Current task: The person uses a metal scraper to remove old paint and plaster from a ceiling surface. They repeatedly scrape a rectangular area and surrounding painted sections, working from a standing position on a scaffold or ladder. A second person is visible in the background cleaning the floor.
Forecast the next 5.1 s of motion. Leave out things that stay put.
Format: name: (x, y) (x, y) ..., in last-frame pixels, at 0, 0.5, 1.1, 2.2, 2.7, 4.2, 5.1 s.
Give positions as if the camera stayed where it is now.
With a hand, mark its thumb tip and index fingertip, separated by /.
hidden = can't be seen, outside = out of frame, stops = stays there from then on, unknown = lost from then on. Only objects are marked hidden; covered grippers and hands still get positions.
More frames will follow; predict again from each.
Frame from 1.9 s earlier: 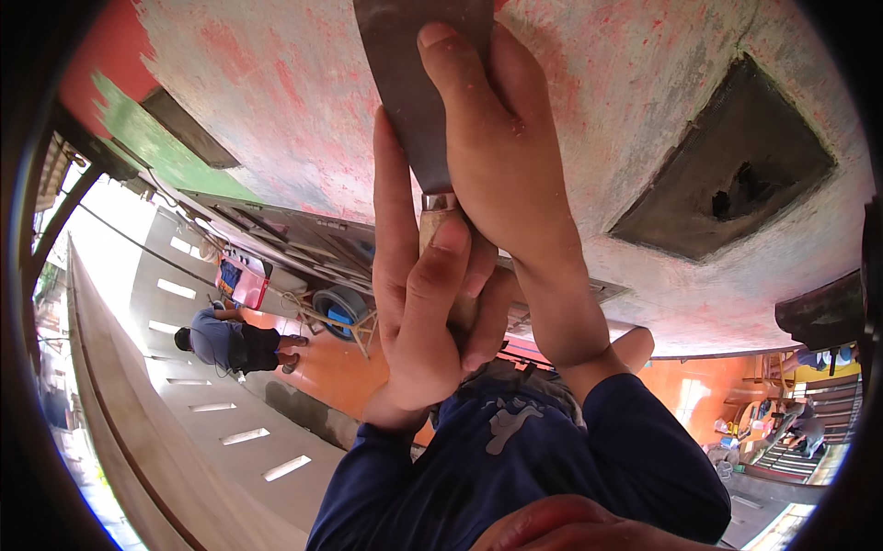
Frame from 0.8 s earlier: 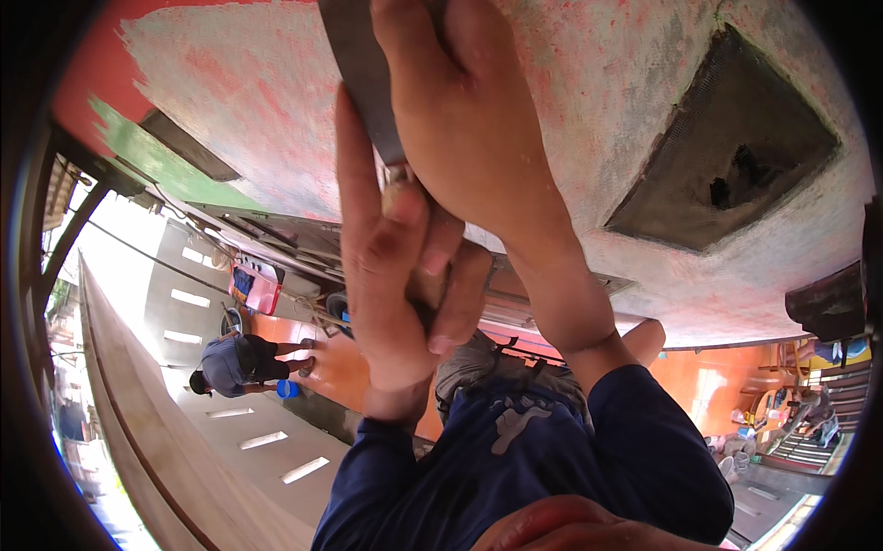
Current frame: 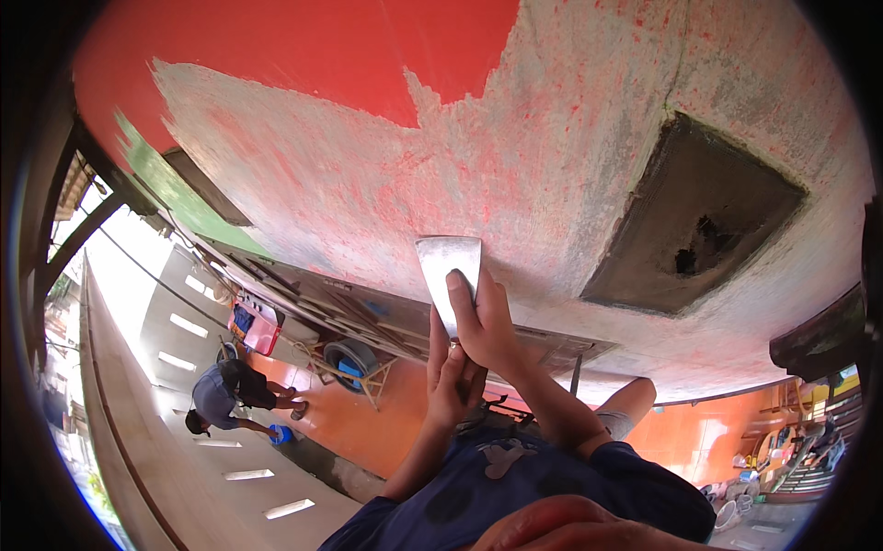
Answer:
metal scraper with wooden handle: (450, 306) (471, 305) (433, 259) (410, 255) (409, 254) (406, 231) (535, 384)
left hand: (454, 350)/(434, 307) (475, 344)/(468, 304) (435, 309)/(424, 262) (405, 301)/(394, 236) (409, 298)/(394, 231) (406, 294)/(395, 222) (511, 429)/(529, 406)
right hand: (451, 278)/(449, 270) (472, 279)/(464, 275) (425, 216)/(432, 200) (389, 173)/(405, 181) (394, 177)/(412, 190) (394, 163)/(393, 160) (584, 363)/(574, 359)

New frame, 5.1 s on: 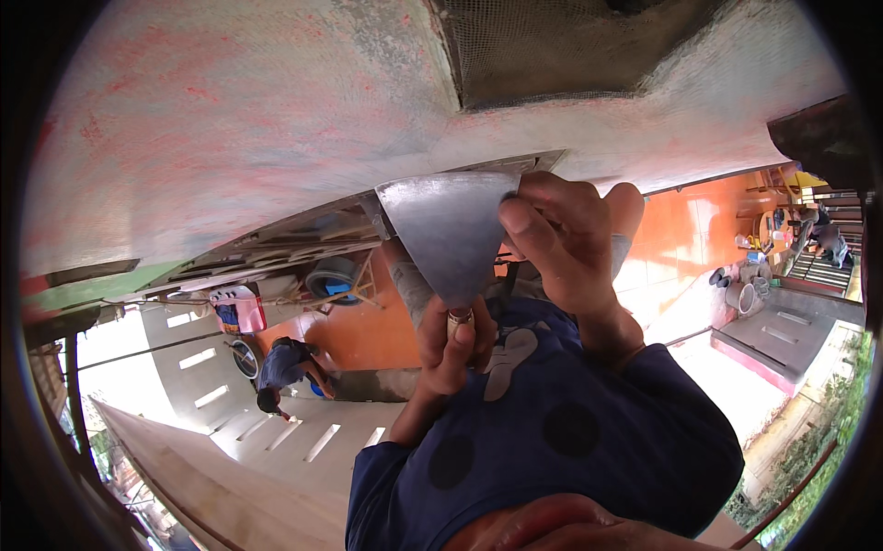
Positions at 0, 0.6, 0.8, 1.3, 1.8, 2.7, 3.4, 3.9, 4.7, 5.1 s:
metal scraper with wooden handle: (455, 264) (529, 258) (555, 249) (530, 226) (219, 200) (147, 276) (153, 280) (165, 266) (150, 269) (130, 299)
left hand: (459, 331)/(471, 286) (523, 295)/(535, 281) (544, 295)/(552, 279) (521, 283)/(519, 229) (301, 308)/(224, 221) (168, 438)/(133, 229) (197, 431)/(117, 269) (230, 345)/(136, 309) (187, 428)/(96, 267) (188, 496)/(52, 318)
right hand: (507, 214)/(492, 209) (576, 209)/(567, 201) (603, 202)/(593, 207) (568, 185)/(562, 174) (170, 148)/(189, 139) (94, 183)/(118, 167) (81, 178)/(105, 161) (89, 179)/(115, 160) (76, 163)/(97, 139) (64, 167)/(81, 145)

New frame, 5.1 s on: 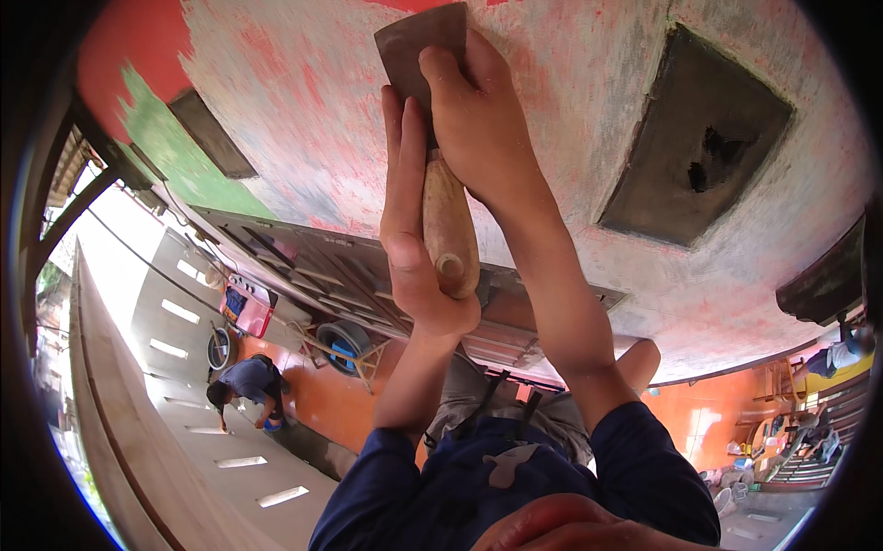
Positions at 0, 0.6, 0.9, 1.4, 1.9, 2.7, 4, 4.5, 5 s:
metal scraper with wooden handle: (436, 152) (418, 121) (416, 118) (439, 145) (449, 152) (461, 148) (459, 153) (444, 134) (478, 160)
left hand: (381, 266)/(399, 83) (342, 229)/(401, 63) (357, 223)/(415, 58) (396, 244)/(421, 81) (415, 255)/(434, 102) (462, 231)/(458, 77) (421, 230)/(437, 93) (365, 228)/(434, 87) (447, 281)/(483, 101)
right hand: (427, 50)/(424, 54) (418, 15)/(406, 10) (420, 21)/(405, 5) (430, 26)/(415, 26) (440, 33)/(425, 31) (440, 32)/(431, 35) (429, 16)/(408, 37) (433, 32)/(416, 35) (458, 57)/(449, 63)

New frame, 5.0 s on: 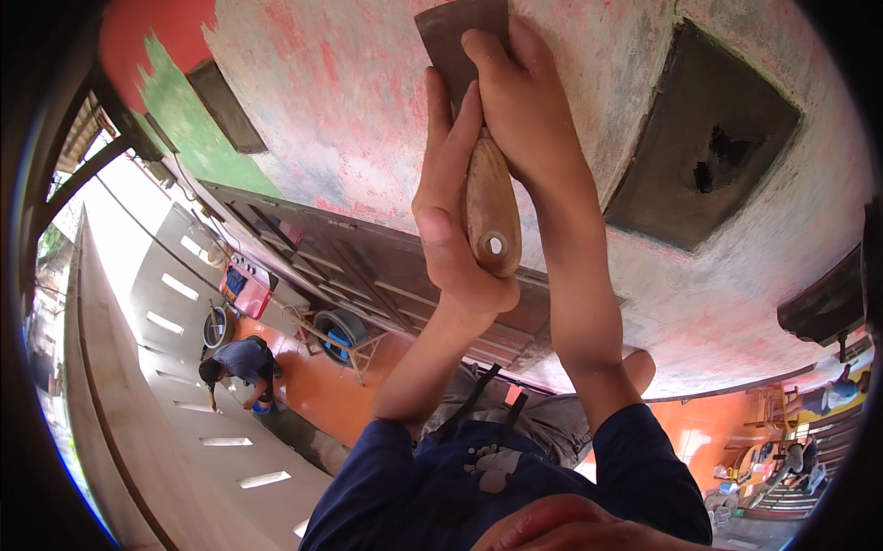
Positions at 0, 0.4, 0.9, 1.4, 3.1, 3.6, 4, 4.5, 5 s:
metal scraper with wooden handle: (481, 135) (458, 104) (478, 127) (483, 130) (498, 223) (538, 427) (504, 357) (497, 371) (507, 397)
left hand: (435, 232)/(489, 75) (386, 206)/(472, 61) (439, 214)/(486, 45) (398, 208)/(485, 42) (389, 276)/(417, 209) (388, 496)/(384, 498) (376, 373)/(386, 368) (491, 371)/(501, 374) (504, 372)/(515, 387)
right hand: (470, 39)/(462, 46) (457, 14)/(436, 14) (468, 18)/(449, 18) (480, 9)/(460, 36) (493, 136)/(482, 127) (531, 401)/(526, 399) (502, 351)/(497, 339) (505, 373)/(507, 368) (496, 394)/(495, 382)

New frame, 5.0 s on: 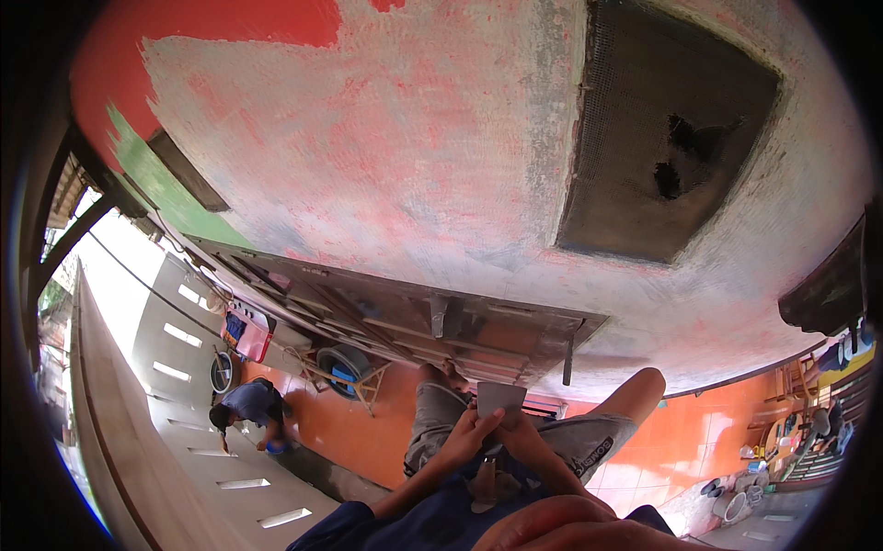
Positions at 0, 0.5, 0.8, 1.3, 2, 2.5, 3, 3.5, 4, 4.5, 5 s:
metal scraper with wooden handle: (494, 430) (485, 450) (488, 453) (502, 441) (577, 395) (561, 367) (572, 333) (540, 300) (540, 288) (545, 294) (552, 271)
left hand: (487, 406)/(502, 419) (485, 449)/(496, 450) (480, 453)/(490, 461) (504, 446)/(514, 456) (560, 420)/(567, 369) (534, 390)/(571, 372) (550, 348)/(586, 355) (551, 336)/(570, 320) (557, 321)/(576, 322) (569, 319)/(592, 334) (570, 305)/(590, 288)
right hand: (482, 427)/(482, 415) (477, 457)/(464, 441) (481, 467)/(461, 454) (535, 433)/(528, 407) (612, 381)/(621, 384) (586, 342)/(618, 310) (590, 341)/(593, 312) (559, 254)/(527, 266) (557, 246)/(535, 265) (561, 253)/(541, 270) (575, 220)/(553, 246)

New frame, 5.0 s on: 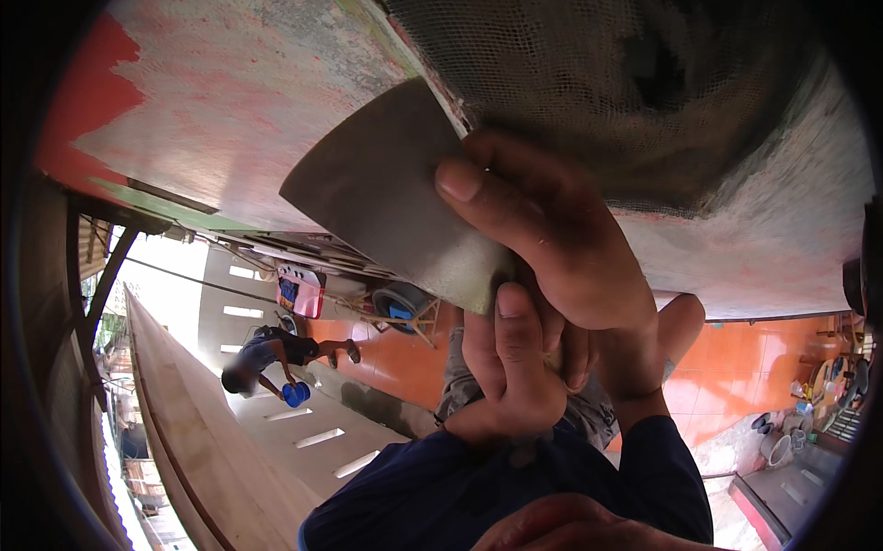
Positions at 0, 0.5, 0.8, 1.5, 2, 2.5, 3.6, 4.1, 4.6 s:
metal scraper with wooden handle: (448, 255) (449, 252) (461, 248) (451, 231) (437, 219) (440, 213) (455, 198) (456, 191) (454, 181)
left hand: (488, 298)/(543, 258) (505, 299)/(547, 268) (526, 295)/(556, 273) (525, 284)/(569, 255) (499, 281)/(543, 247) (508, 283)/(506, 225) (496, 325)/(522, 257) (563, 298)/(559, 248) (576, 280)/(573, 245)
right hand: (449, 180)/(453, 213) (435, 163)/(437, 195) (458, 162)/(442, 195) (445, 146)/(441, 190) (419, 118)/(424, 173) (469, 192)/(458, 134) (458, 265)/(432, 112) (464, 263)/(436, 115) (441, 257)/(414, 93)

